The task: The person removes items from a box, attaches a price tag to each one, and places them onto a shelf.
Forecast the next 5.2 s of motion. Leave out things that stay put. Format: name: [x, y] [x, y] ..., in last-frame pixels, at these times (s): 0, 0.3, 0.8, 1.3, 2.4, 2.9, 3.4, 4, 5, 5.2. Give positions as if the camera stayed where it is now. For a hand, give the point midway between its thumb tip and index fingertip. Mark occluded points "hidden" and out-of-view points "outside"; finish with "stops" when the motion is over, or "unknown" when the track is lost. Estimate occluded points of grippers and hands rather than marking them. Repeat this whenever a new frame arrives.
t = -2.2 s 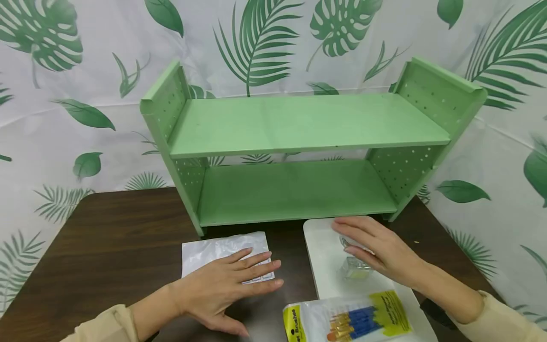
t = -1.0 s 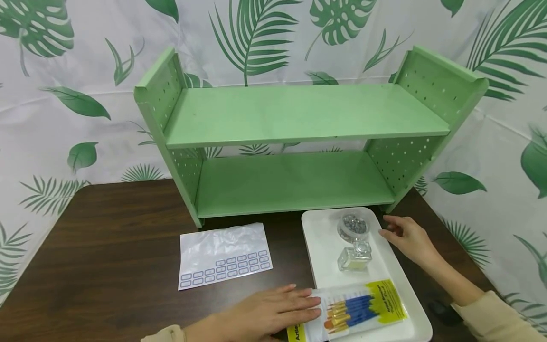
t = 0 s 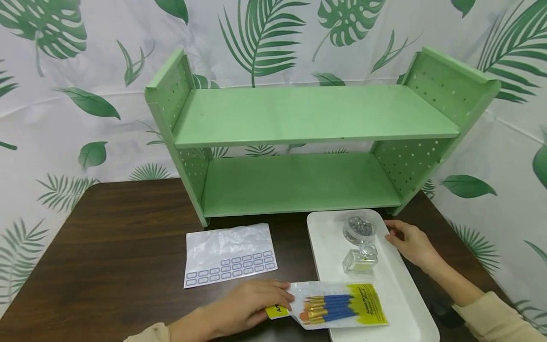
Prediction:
yellow and clear pack of paintbrushes: [327, 305] [302, 298] [269, 293] [248, 305] [248, 303] [242, 305] stops
left hand: [283, 308] [257, 296] [223, 292] [209, 307] [207, 308] [209, 279] [190, 242] stops
right hand: [387, 229] [387, 229] [386, 229] [386, 229] [386, 229] [387, 229] [386, 229] [386, 229] [300, 220] [279, 227]

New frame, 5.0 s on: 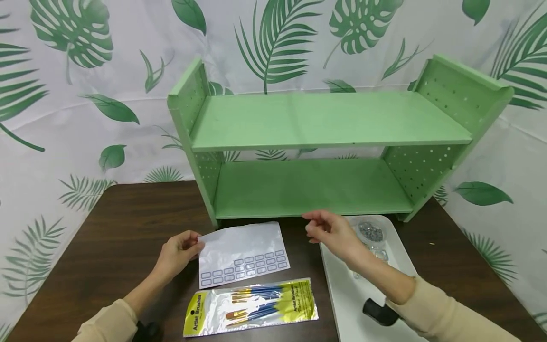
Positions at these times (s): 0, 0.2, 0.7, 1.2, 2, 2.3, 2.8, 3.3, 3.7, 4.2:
white sheet of price labels: [243, 255] [242, 254] [242, 252] [249, 247] [252, 243] [255, 244] [254, 240] [255, 232] [259, 231] [263, 234]
small blue-bordered price sticker: [238, 262] [238, 262] [238, 261] [244, 257] [248, 253] [250, 254] [252, 250] [254, 240] [256, 240] [261, 243]
left hand: [206, 244] [205, 244] [205, 242] [210, 236] [212, 234] [214, 234] [215, 231] [215, 226] [217, 227] [221, 229]
right hand: [310, 223] [289, 230] [284, 234] [291, 228] [305, 221] [301, 219] [275, 247] [264, 255] [265, 243] [264, 240]

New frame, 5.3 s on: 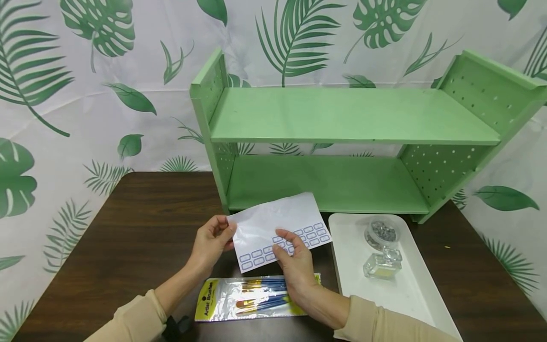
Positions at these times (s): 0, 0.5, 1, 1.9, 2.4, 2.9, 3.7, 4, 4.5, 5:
white sheet of price labels: [278, 232] [278, 232] [278, 232] [278, 232] [278, 230] [279, 230] [275, 230] [259, 231] [257, 246] [260, 245]
small blue-bordered price sticker: [278, 239] [278, 239] [278, 239] [278, 238] [279, 237] [279, 238] [278, 238] [289, 239] [299, 228] [297, 226]
left hand: [237, 224] [238, 225] [238, 225] [238, 225] [238, 224] [238, 225] [233, 226] [220, 225] [218, 235] [227, 229]
right hand: [278, 239] [278, 239] [278, 239] [277, 238] [280, 237] [281, 238] [282, 239] [293, 240] [304, 229] [301, 229]

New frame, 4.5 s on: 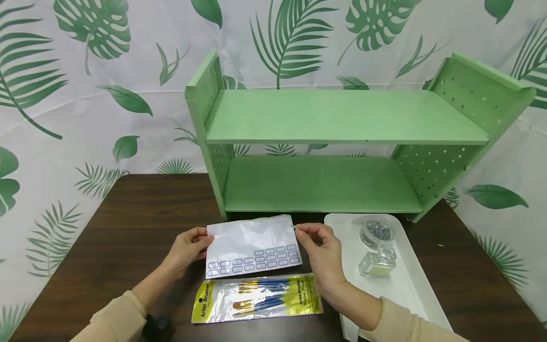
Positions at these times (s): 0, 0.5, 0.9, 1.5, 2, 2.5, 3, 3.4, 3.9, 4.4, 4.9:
small blue-bordered price sticker: [295, 228] [292, 226] [288, 228] [278, 240] [277, 246] [281, 242] [275, 254] [273, 269] [277, 283] [278, 286] [278, 289]
left hand: [215, 236] [223, 230] [233, 230] [277, 241] [277, 247] [272, 251] [272, 259] [270, 271] [275, 284] [273, 288] [273, 288]
right hand: [300, 229] [296, 228] [292, 230] [285, 243] [284, 248] [288, 245] [284, 254] [281, 269] [285, 282] stops

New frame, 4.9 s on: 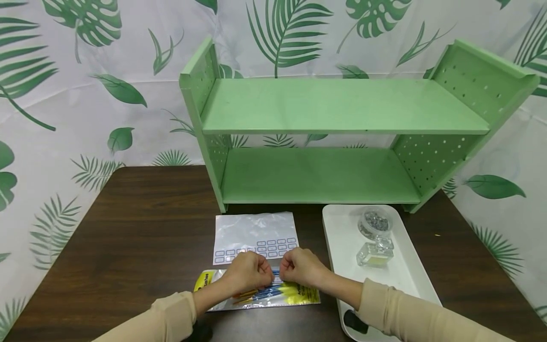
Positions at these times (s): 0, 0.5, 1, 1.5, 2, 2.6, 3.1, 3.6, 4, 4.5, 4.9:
yellow and clear pack of paintbrushes: [256, 289] [256, 289] [256, 289] [256, 289] [256, 289] [257, 289] [257, 288] [257, 284] [272, 257] [296, 156] [291, 110]
small blue-bordered price sticker: [277, 280] [277, 282] [276, 280] [277, 279] [277, 279] [278, 281] [278, 281] [279, 277] [303, 250] [334, 152] [326, 106]
left hand: [271, 280] [270, 280] [241, 231] [203, 164] [217, 160] stops
right hand: [285, 276] [285, 275] [284, 272] [283, 273] [285, 275] [290, 277] [293, 279] [294, 277] [316, 250] [348, 155] [340, 109]

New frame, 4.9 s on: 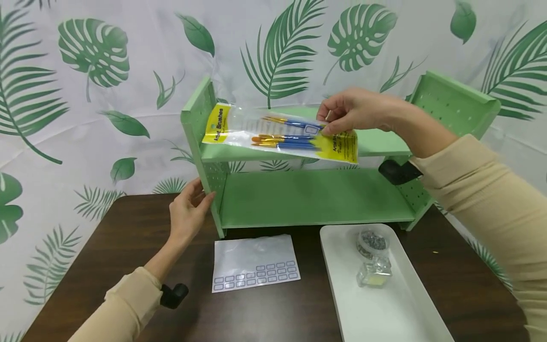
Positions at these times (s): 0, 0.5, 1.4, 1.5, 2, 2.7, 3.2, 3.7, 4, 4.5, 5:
small blue-bordered price sticker: [312, 129] [300, 129] [296, 130] stops
right hand: [325, 131] [312, 127] [308, 129] [308, 129] [307, 129] [305, 128] [304, 127] [316, 111] [347, 108] [415, 182] [411, 243]

